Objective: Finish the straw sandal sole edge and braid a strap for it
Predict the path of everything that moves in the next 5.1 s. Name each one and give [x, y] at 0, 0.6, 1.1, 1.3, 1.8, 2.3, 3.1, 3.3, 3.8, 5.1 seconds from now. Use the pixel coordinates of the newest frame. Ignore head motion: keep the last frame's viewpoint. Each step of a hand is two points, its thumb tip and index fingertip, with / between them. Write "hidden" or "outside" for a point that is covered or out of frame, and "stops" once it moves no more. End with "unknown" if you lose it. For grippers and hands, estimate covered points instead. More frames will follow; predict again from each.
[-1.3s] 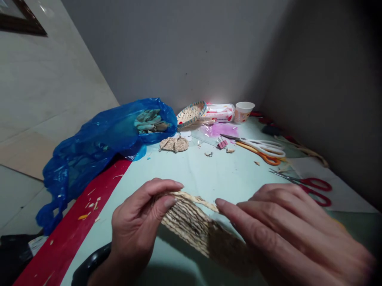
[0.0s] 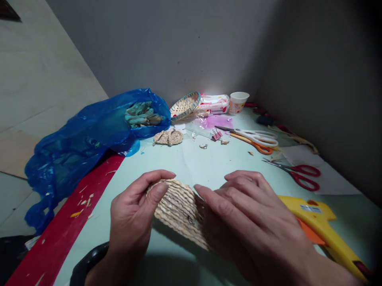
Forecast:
oval coiled straw sole with loose cord: [192, 219] [187, 219] [192, 221] [192, 225] [194, 225] [196, 226] [206, 239] [205, 238] [206, 233] [198, 224]
left hand: [168, 180]/[170, 179] [170, 181]/[174, 180] [178, 186]/[179, 180] [178, 186]/[178, 183] [189, 198]/[190, 191] [186, 197]/[188, 194] [187, 203]/[192, 207] [189, 203]/[194, 207] [193, 203]/[195, 207] [173, 176]/[189, 180]
right hand: [215, 209]/[197, 194] [206, 213]/[183, 199] [210, 215]/[188, 202] [204, 218]/[184, 205] [203, 216]/[184, 209] [218, 214]/[200, 208] [230, 216]/[202, 218] [229, 221]/[199, 223] [212, 213]/[206, 220] [209, 209]/[213, 210]

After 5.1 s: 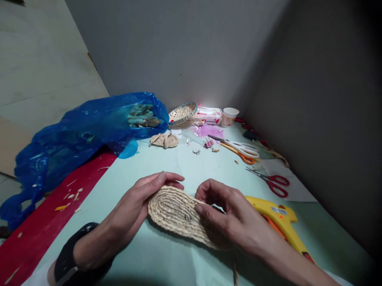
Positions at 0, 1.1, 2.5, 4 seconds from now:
oval coiled straw sole with loose cord: [187, 217] [190, 209] [187, 215] [197, 246]
left hand: [169, 173]/[182, 179] [174, 175]/[175, 173] [186, 189]/[186, 177] [192, 222]/[211, 208]
right hand: [198, 204]/[201, 206] [196, 195]/[201, 188] [190, 201]/[194, 191] [221, 197]/[206, 201]

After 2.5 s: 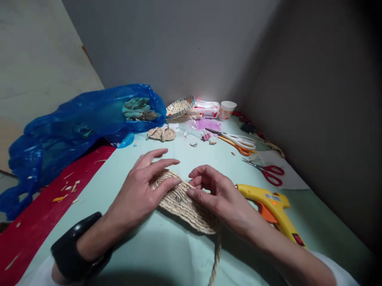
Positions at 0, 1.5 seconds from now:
oval coiled straw sole with loose cord: [183, 202] [192, 229]
left hand: [181, 176]/[182, 166] [187, 207]/[206, 194]
right hand: [186, 188]/[190, 179] [216, 184]/[201, 188]

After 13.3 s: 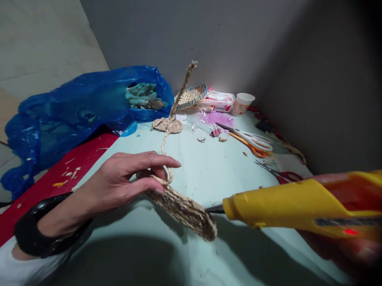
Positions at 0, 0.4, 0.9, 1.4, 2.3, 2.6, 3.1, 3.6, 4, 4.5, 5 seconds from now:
oval coiled straw sole with loose cord: [178, 207] [185, 209] [186, 210] [181, 201] [202, 241] [206, 249] [205, 233] [197, 219] [194, 221] [194, 224] [195, 231]
yellow hot glue gun: hidden hidden hidden [308, 182] [279, 198] stops
left hand: [163, 184]/[180, 169] [172, 188]/[190, 170] [172, 189]/[190, 169] [167, 177]/[181, 147] [181, 201]/[199, 201] [184, 205]/[202, 201] [180, 201]/[208, 200] [177, 192]/[205, 196] [174, 190]/[200, 197] [183, 196]/[203, 199] [189, 202]/[204, 206]

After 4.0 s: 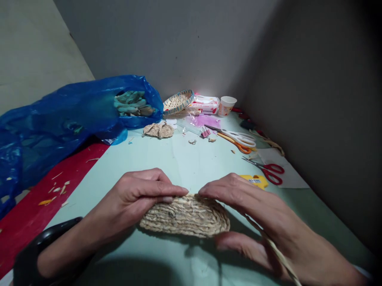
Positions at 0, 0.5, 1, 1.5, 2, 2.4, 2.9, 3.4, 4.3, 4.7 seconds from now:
oval coiled straw sole with loose cord: [184, 216] [185, 219] [187, 225] [186, 225] [180, 236] [181, 230] [180, 210] [183, 214] [178, 229] [174, 229]
left hand: [166, 191]/[189, 194] [175, 196]/[192, 196] [181, 200]/[194, 202] [180, 198]/[186, 202] [184, 207]/[181, 211] [190, 208]/[192, 207] [181, 188]/[185, 192] [182, 192]/[188, 191] [188, 197]/[192, 204] [185, 197]/[190, 205]
right hand: [215, 247]/[204, 201] [214, 247]/[205, 201] [212, 249]/[201, 209] [211, 247]/[201, 212] [209, 265]/[195, 227] [207, 248]/[194, 214] [203, 209]/[199, 175] [204, 214]/[197, 180] [202, 196]/[199, 184] [196, 203]/[193, 203]

